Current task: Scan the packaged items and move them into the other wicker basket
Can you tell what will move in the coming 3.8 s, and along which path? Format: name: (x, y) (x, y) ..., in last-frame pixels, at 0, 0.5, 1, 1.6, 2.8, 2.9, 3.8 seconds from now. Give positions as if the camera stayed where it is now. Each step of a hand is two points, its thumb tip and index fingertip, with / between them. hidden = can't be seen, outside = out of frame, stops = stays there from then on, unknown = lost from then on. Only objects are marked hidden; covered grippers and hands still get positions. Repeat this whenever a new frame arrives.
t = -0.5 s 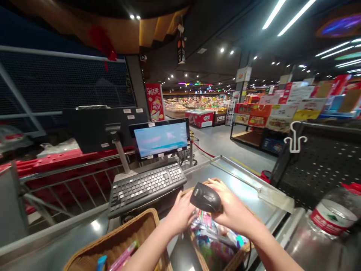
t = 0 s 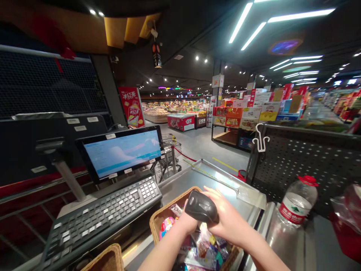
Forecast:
black barcode scanner: (201, 207) (196, 206) (174, 210) (143, 235) outside outside outside
pink and cream candy pack: hidden hidden (154, 202) (122, 209) (63, 267) outside outside
right hand: (211, 225)/(196, 200) (205, 222)/(191, 196) (180, 224)/(170, 202) (155, 252)/(140, 229) outside outside outside

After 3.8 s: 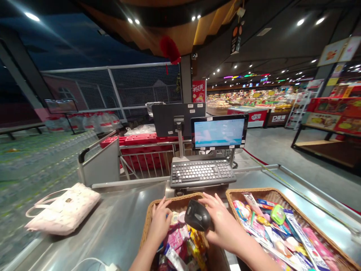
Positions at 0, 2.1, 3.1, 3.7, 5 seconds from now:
black barcode scanner: (198, 215) (288, 192) (245, 186) (234, 192) (202, 208)
small yellow toy candy: hidden hidden (223, 170) (208, 171) (177, 214)
right hand: (212, 232)/(197, 214) (299, 209)/(282, 185) (259, 203)/(239, 181) (250, 210)/(230, 192) (216, 223)/(198, 206)

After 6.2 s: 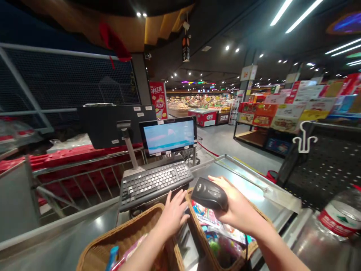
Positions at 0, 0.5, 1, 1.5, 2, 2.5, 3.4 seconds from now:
black barcode scanner: (210, 194) (230, 187) (228, 186) (229, 188) (227, 186) (214, 188) (190, 206)
white egg-shaped candy: hidden hidden hidden hidden (198, 195) (191, 180) (160, 196)
right hand: (219, 211)/(203, 184) (240, 200)/(223, 180) (239, 199)/(223, 183) (241, 202)/(226, 190) (238, 200)/(224, 181) (223, 201)/(211, 186) (204, 220)/(185, 203)

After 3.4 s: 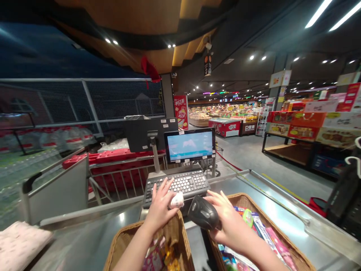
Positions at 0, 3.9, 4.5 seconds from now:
black barcode scanner: (204, 213) (247, 203) (228, 194)
right hand: (217, 230)/(199, 209) (256, 218)/(242, 200) (236, 209)/(224, 190)

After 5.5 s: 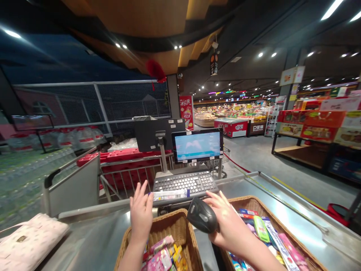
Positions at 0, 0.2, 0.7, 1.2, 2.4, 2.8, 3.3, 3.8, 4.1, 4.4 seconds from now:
black barcode scanner: (202, 216) (200, 217) (190, 223) (177, 230) (254, 203) (261, 200) (255, 198) (258, 200) (261, 204) (254, 203)
long white and blue candy stick pack: (170, 195) (168, 199) (157, 213) (151, 235) hidden hidden hidden hidden hidden hidden
pink rectangular candy pack: hidden hidden hidden hidden (240, 206) (245, 212) (243, 214) (242, 216) (241, 216) (234, 204)
left hand: (152, 194)/(154, 204) (149, 198)/(150, 209) (137, 213)/(139, 224) (129, 233)/(134, 239) (224, 203)/(229, 195) (233, 218)/(232, 214) (233, 219)/(237, 207) (232, 223)/(237, 210) (232, 220)/(235, 210) (224, 204)/(226, 203)
right hand: (218, 233)/(199, 212) (215, 234)/(196, 213) (204, 240)/(187, 221) (191, 246)/(174, 231) (263, 217)/(246, 198) (269, 214)/(255, 194) (262, 213)/(251, 197) (267, 216)/(254, 197) (268, 220)/(256, 200) (263, 219)/(249, 200)

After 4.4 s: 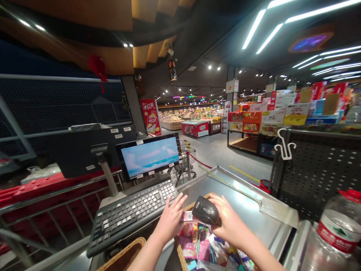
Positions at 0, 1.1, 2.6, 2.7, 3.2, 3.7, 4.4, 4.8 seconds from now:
black barcode scanner: (206, 211) (170, 235) outside outside outside (201, 224) (214, 214) (211, 215)
pink rectangular candy pack: (191, 217) (149, 214) outside outside outside stops
left hand: (183, 219)/(185, 216) (132, 227)/(132, 223) outside outside outside (186, 247)/(188, 236) (208, 266)/(208, 254) (203, 252)/(202, 256)
right hand: (213, 227)/(202, 208) (182, 253)/(165, 235) outside outside outside (212, 239)/(193, 216) (224, 229)/(207, 205) (221, 228)/(205, 206)

